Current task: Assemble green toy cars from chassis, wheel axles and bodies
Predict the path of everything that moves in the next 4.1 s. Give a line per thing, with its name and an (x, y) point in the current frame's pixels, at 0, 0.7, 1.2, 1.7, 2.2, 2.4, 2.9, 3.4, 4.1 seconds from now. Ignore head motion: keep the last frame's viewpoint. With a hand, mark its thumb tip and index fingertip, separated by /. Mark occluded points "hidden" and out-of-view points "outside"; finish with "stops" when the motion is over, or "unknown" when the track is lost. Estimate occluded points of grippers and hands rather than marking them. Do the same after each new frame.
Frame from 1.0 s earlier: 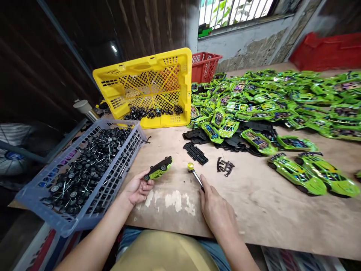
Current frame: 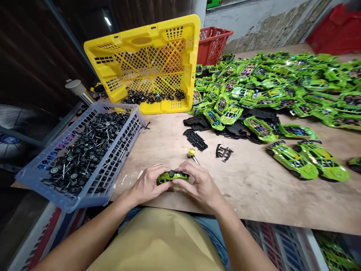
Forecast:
green toy car: (172, 177) (175, 181) (175, 182) (171, 164) (156, 164) (156, 165) (156, 164) (164, 161) (171, 165)
yellow-tipped mallet: (196, 160) (196, 160) (196, 160) (196, 160) (199, 165) (177, 163) (177, 152) (194, 152) (194, 152)
left hand: (171, 182)/(175, 178) (174, 185)/(179, 180) (168, 185)/(178, 176) (170, 178)/(172, 178) (159, 166)/(160, 174) (160, 167)/(160, 175) (158, 166)/(158, 175) (165, 168)/(165, 158) (171, 169)/(172, 161)
right hand: (174, 180)/(174, 173) (177, 184)/(178, 179) (176, 189)/(175, 181) (179, 179)/(174, 173) (197, 168)/(197, 169) (179, 170)/(174, 155) (180, 158)/(174, 145) (167, 165)/(168, 156) (174, 169)/(177, 162)

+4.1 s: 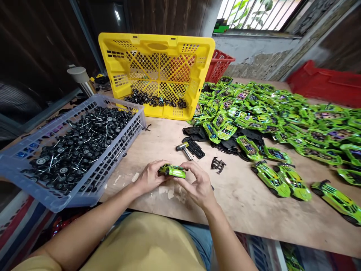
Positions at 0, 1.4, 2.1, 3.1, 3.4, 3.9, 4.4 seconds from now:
green toy car: (173, 172) (190, 172) (337, 203) stops
green car body: (249, 148) (249, 148) (254, 148) (180, 171) stops
black car chassis: (194, 148) (194, 148) (194, 148) (193, 146) (204, 148) (152, 133) (156, 136)
left hand: (170, 176)/(172, 167) (176, 169)/(179, 176) (179, 169)/(177, 172) (160, 158)/(160, 153) (163, 153)/(166, 157) (152, 129)/(158, 132) (155, 131)/(161, 136)
right hand: (176, 177)/(179, 170) (227, 172)/(222, 171) (267, 159)/(270, 155) (199, 151)/(199, 148) (204, 146)/(204, 150) (176, 112)/(177, 113) (178, 110)/(180, 110)

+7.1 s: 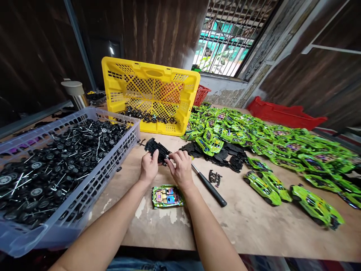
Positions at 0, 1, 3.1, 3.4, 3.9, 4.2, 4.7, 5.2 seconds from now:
green car body: (169, 197) (169, 197) (169, 197) (169, 197) (169, 197) (176, 201) (181, 183) (179, 160)
black car chassis: (159, 151) (162, 152) hidden (164, 169) (165, 166) (161, 159) (157, 158) (157, 156)
black wheel axle: (168, 157) (173, 158) hidden (160, 181) (162, 176) (162, 171) (158, 167) (158, 165)
black wheel axle: hidden hidden (147, 146) (165, 159) (167, 157) (160, 151) (159, 148) (158, 148)
left hand: (160, 150)/(160, 154) (169, 157)/(167, 156) unknown
right hand: (167, 158)/(168, 158) (168, 159)/(174, 149) (149, 148)/(152, 148) (169, 163)/(167, 162) (175, 166)/(174, 157) (184, 212)/(177, 188) (169, 180)/(166, 161) (174, 167)/(177, 150)

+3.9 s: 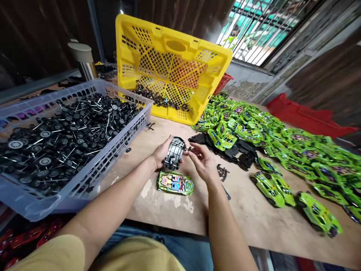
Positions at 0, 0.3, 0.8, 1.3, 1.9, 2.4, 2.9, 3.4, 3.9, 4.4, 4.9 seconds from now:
green car body: (175, 183) (181, 188) (189, 173) (190, 150) (180, 150) (180, 152) (188, 164) (189, 167) (194, 164) (195, 163) (193, 175)
black car chassis: (175, 154) (172, 147) (169, 145) (168, 142) (175, 149) (173, 148) (189, 166) hidden hidden hidden hidden
black wheel axle: (171, 164) (172, 159) (169, 155) (169, 153) hidden hidden hidden hidden hidden hidden hidden
black wheel axle: (178, 145) (172, 138) (172, 135) (170, 134) hidden hidden hidden hidden hidden hidden hidden
left hand: (171, 137)/(185, 148) (165, 130)/(180, 136) (167, 129)/(175, 133) (165, 130)/(172, 133) (172, 138)/(177, 130) (183, 143)/(181, 140) (196, 158)/(194, 154) (196, 166)/(196, 160) (196, 165)/(197, 160) (197, 169)/(197, 164) (194, 179)/(194, 172)
right hand: (187, 156)/(187, 147) (190, 201)/(185, 177) (179, 169)/(177, 150) (186, 156)/(190, 139) (176, 162)/(181, 146) (177, 161)/(187, 142) (196, 155)/(198, 151) (192, 147)/(194, 156) (218, 143)/(203, 153) (217, 148)/(204, 157) (216, 158)/(203, 168)

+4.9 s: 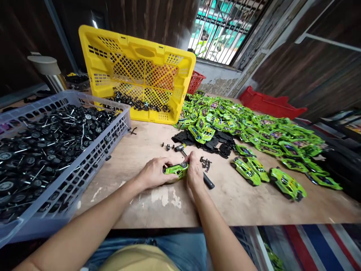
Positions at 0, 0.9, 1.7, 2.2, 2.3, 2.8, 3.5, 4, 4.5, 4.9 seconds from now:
yellow-tipped mallet: (201, 172) (201, 172) (201, 172) (201, 172) (201, 172) (201, 172) (213, 178) (200, 172) (189, 181) (193, 175)
green car body: (177, 171) (184, 172) (177, 166) (168, 179) (169, 179) (174, 170) (169, 176) (169, 177) (166, 174) (181, 183)
black car chassis: hidden (180, 176) (176, 171) (174, 172) (174, 172) (172, 173) (164, 170) (164, 170) (162, 168) (174, 181)
left hand: (175, 174)/(175, 168) (170, 171)/(169, 166) (176, 175)/(172, 160) (173, 180)/(168, 182) (173, 178)/(169, 179) (168, 172)/(167, 161) (161, 167)/(154, 168) (162, 167)/(154, 167) (161, 168)/(152, 166) (170, 180)/(163, 166)
right hand: (192, 151)/(184, 162) (181, 181)/(184, 167) (183, 173)/(185, 166) (154, 159)/(162, 161) (156, 159)/(163, 159) (178, 173)/(178, 164) (212, 195)/(206, 179) (200, 185)/(195, 172) (194, 194)/(189, 178) (184, 189)/(190, 169)

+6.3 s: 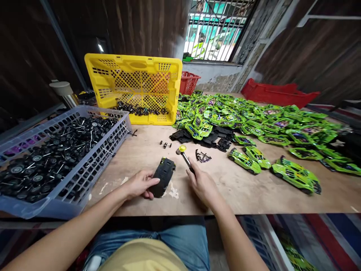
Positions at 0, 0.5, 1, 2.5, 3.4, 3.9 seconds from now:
green car body: (162, 177) (179, 171) (185, 174) (277, 169) stops
black car chassis: (162, 177) (179, 175) (185, 178) hidden hidden hidden
green car body with blue interior: (193, 131) (193, 131) (193, 131) (194, 129) (147, 146) (162, 164)
left hand: (163, 180)/(160, 183) (167, 174)/(171, 167) (170, 173)/(176, 167) (160, 151)/(162, 153) (146, 140)/(147, 144) (157, 148)/(160, 152)
right hand: (188, 171)/(187, 160) (184, 177)/(183, 168) (194, 180)/(193, 171) (195, 132)/(193, 131) (164, 141)/(166, 143) (176, 137)/(177, 137)

